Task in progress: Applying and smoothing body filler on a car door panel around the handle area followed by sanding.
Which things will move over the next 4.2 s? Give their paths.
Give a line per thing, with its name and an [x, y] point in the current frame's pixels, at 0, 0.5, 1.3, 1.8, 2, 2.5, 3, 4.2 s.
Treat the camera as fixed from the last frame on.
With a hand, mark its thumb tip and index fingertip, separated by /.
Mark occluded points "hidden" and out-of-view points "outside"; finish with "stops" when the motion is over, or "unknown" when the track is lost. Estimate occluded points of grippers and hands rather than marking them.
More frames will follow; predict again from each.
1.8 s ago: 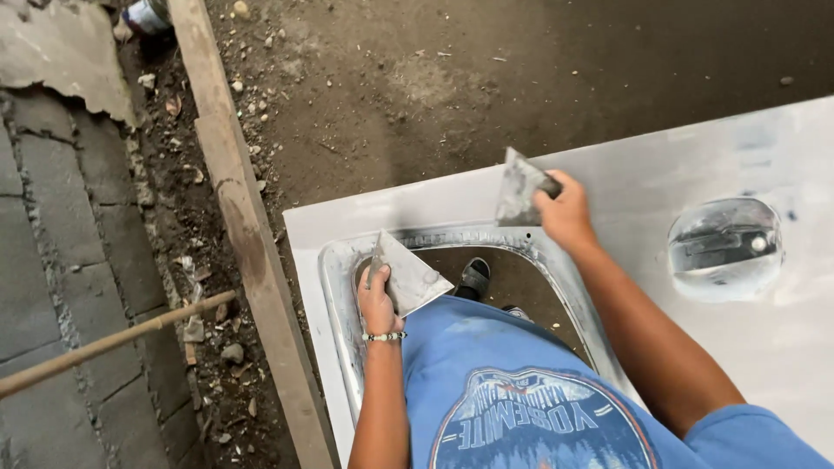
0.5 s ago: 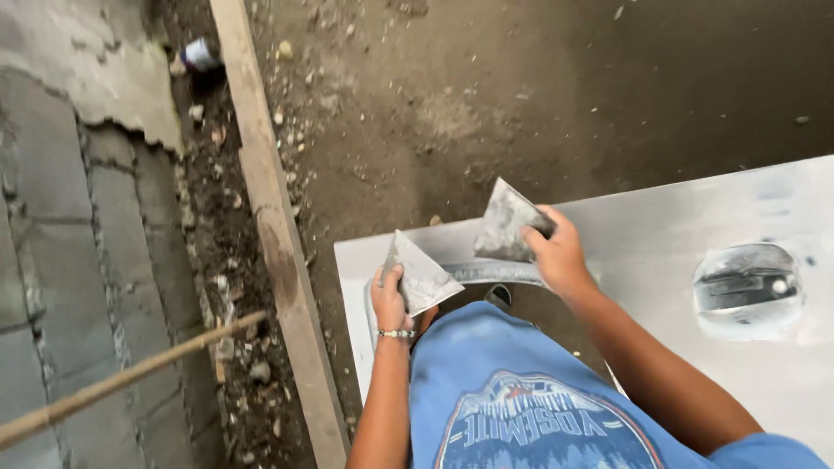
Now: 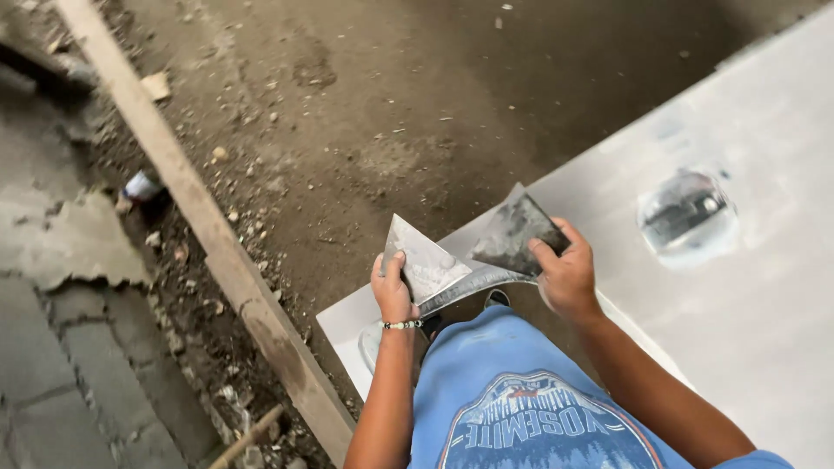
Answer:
light gray metal putty scraper: [422, 263] [463, 238] [533, 304] [468, 285] [496, 274] [507, 253] [517, 233] [515, 238]
dark mottled metal putty scraper: [519, 236] [545, 270] [549, 255] [637, 234] [642, 200] [628, 178] hidden [526, 285]
left hand: [399, 254]/[402, 253] [438, 222]/[438, 232] [518, 289]/[527, 286] [448, 269]/[454, 267] [480, 257]/[487, 252] [495, 235]/[501, 232] [504, 212]/[509, 213] [501, 215]/[504, 217]
right hand: [531, 240]/[532, 228] [557, 278]/[552, 263] [558, 221]/[540, 233] [647, 222]/[645, 228] [647, 192]/[646, 193] [637, 195]/[629, 178] [597, 231]/[588, 213] [552, 277]/[541, 259]

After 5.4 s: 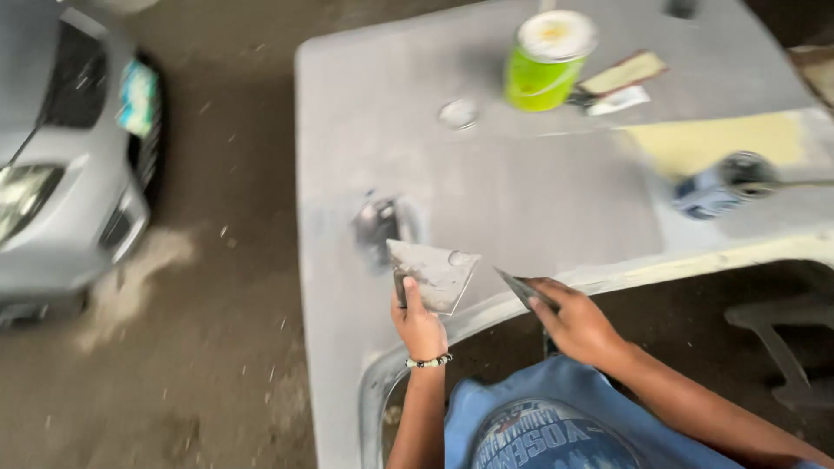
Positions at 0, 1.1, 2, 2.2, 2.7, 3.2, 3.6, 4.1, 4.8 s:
light gray metal putty scraper: [434, 274] [656, 195] [658, 203] [678, 188] [688, 199] [535, 256] [406, 303] [393, 290] [426, 295]
dark mottled metal putty scraper: [524, 290] [693, 253] [710, 203] [706, 195] [706, 186] [586, 245] [401, 340] [366, 301] [451, 252]
left hand: [408, 278]/[417, 272] [646, 198]/[650, 208] [636, 210]/[644, 230] [679, 205]/[675, 209] [695, 223]/[693, 196] [514, 249]/[507, 242] [409, 292]/[423, 287] [391, 293]/[411, 293] [443, 289]/[465, 293]
right hand: [533, 302]/[528, 283] [712, 246]/[699, 248] [717, 226]/[713, 191] [715, 223]/[714, 180] [708, 207]/[715, 171] [600, 254]/[582, 234] [433, 359]/[404, 349] [391, 310]/[361, 291] [459, 291]/[436, 252]

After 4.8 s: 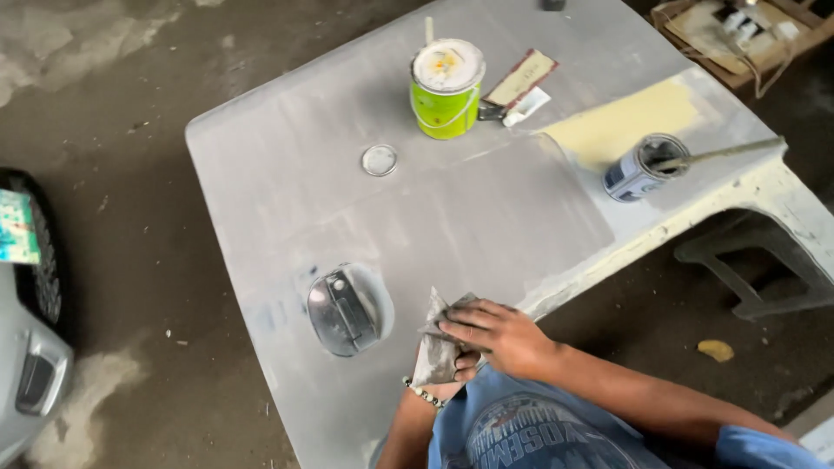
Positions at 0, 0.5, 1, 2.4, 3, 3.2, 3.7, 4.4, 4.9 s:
light gray metal putty scraper: [437, 349] [469, 355] [448, 372] [443, 415] [437, 457] [428, 468] outside [363, 455] [362, 451]
dark mottled metal putty scraper: [456, 317] [501, 318] [469, 350] [426, 380] [405, 423] [397, 435] [376, 455] [338, 419] [331, 424]
left hand: [451, 337]/[474, 333] [477, 324]/[501, 336] [456, 335]/[484, 337] [431, 406]/[446, 406] [412, 441]/[429, 437] [404, 453]/[419, 448] outside [338, 441]/[355, 437] [340, 438]/[351, 434]
right hand: [476, 352]/[442, 325] [503, 357]/[482, 317] [499, 371]/[453, 365] [425, 358]/[399, 344] [390, 397]/[368, 386] [381, 351]/[362, 319] [344, 405]/[315, 367] [303, 360]/[277, 336] [244, 333]/[223, 311]

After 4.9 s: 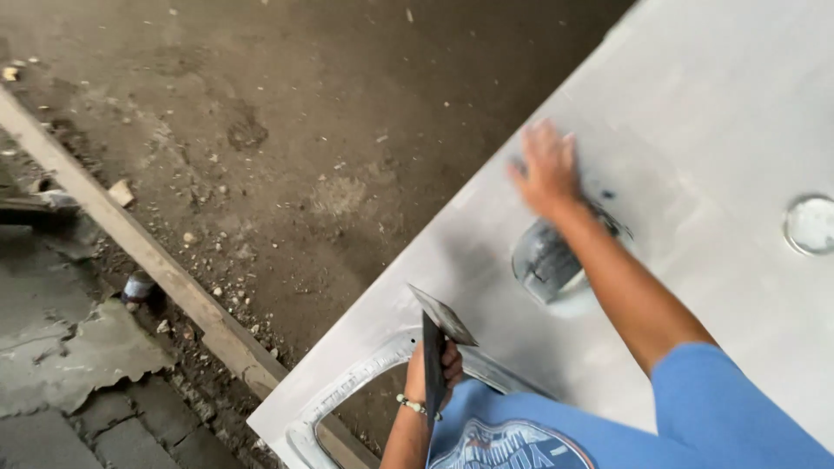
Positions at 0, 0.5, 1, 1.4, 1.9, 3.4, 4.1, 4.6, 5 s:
light gray metal putty scraper: [433, 365] [423, 389] [398, 407] [444, 409] [448, 410] [498, 400] [519, 397] [510, 397] [490, 386]
dark mottled metal putty scraper: [443, 315] [435, 341] [429, 363] [544, 343] [566, 359] [576, 360] [552, 341] [552, 339] [539, 331]
left hand: [433, 331]/[444, 347] [424, 346]/[439, 365] [406, 367]/[416, 385] [450, 369]/[467, 367] [457, 365]/[474, 370] [499, 358]/[512, 363] [519, 353]/[520, 337] [513, 349]/[516, 334] [503, 340]/[510, 327]
right hand: [507, 169]/[524, 129] [437, 290]/[434, 255] [454, 357]/[453, 325] [559, 352]/[561, 361] [577, 358]/[579, 363] [592, 355]/[594, 326] [561, 344]/[564, 321] [560, 339]/[563, 316] [548, 331]/[553, 310]

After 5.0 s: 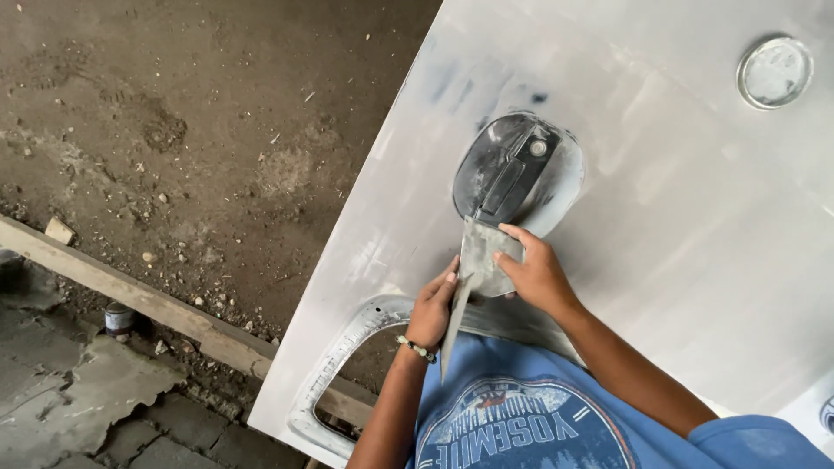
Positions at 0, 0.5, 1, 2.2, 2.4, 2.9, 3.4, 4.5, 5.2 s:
light gray metal putty scraper: [455, 326] [437, 318] [426, 328] [362, 388] [364, 400] [311, 442] [342, 433] outside outside
dark mottled metal putty scraper: [489, 257] [475, 248] [450, 253] [382, 296] [383, 309] [316, 346] [341, 340] [306, 412] [299, 446]
left hand: [455, 276]/[464, 258] [435, 272]/[449, 260] [421, 290]/[432, 284] [351, 332]/[373, 339] [350, 345]/[372, 351] [294, 388]/[321, 393] [319, 380]/[344, 377] [311, 455]/[323, 453] outside
right hand: [495, 254]/[499, 229] [484, 247]/[491, 220] [465, 255]/[472, 219] [414, 342]/[399, 301] [519, 262]/[545, 215] [355, 354]/[344, 316] [359, 296]/[334, 269] [286, 344]/[266, 306] [315, 463]/[284, 460]

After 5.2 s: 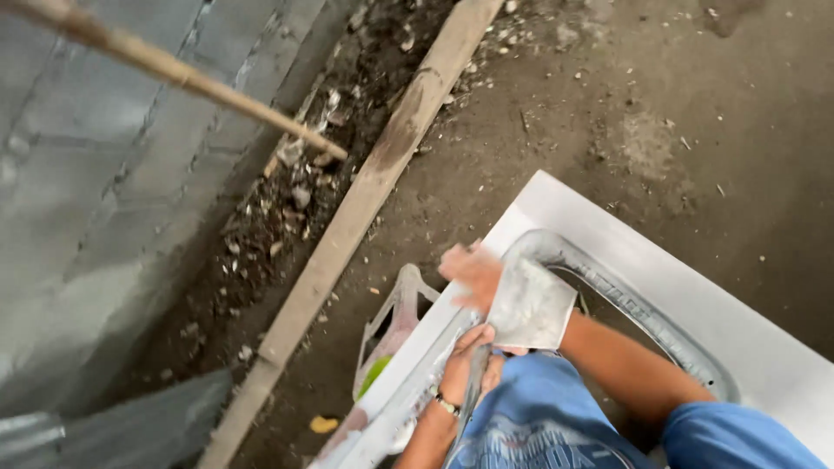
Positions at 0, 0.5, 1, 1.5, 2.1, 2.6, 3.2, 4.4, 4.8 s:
light gray metal putty scraper: [474, 380] outside outside [436, 467] [390, 368] [411, 335] [461, 340] [434, 339] [430, 352]
dark mottled metal putty scraper: [530, 304] [530, 393] [507, 412] [468, 383] [422, 285] [443, 258] [593, 263] [462, 229] [482, 219]
left hand: [483, 330]/[497, 330] [486, 416]/[498, 423] [476, 440]/[480, 454] [440, 416]/[445, 425] [392, 317]/[403, 327] [412, 284]/[427, 294] [465, 298]/[480, 301] [426, 299]/[447, 298] [420, 310]/[439, 308]
right hand: [451, 295]/[445, 262] [515, 296]/[532, 268] [582, 298]/[604, 267] [570, 326]/[585, 288] [442, 210]/[471, 168] [506, 242]/[515, 203] [605, 272]/[631, 257] [475, 227]/[489, 212] [494, 214]/[497, 205]

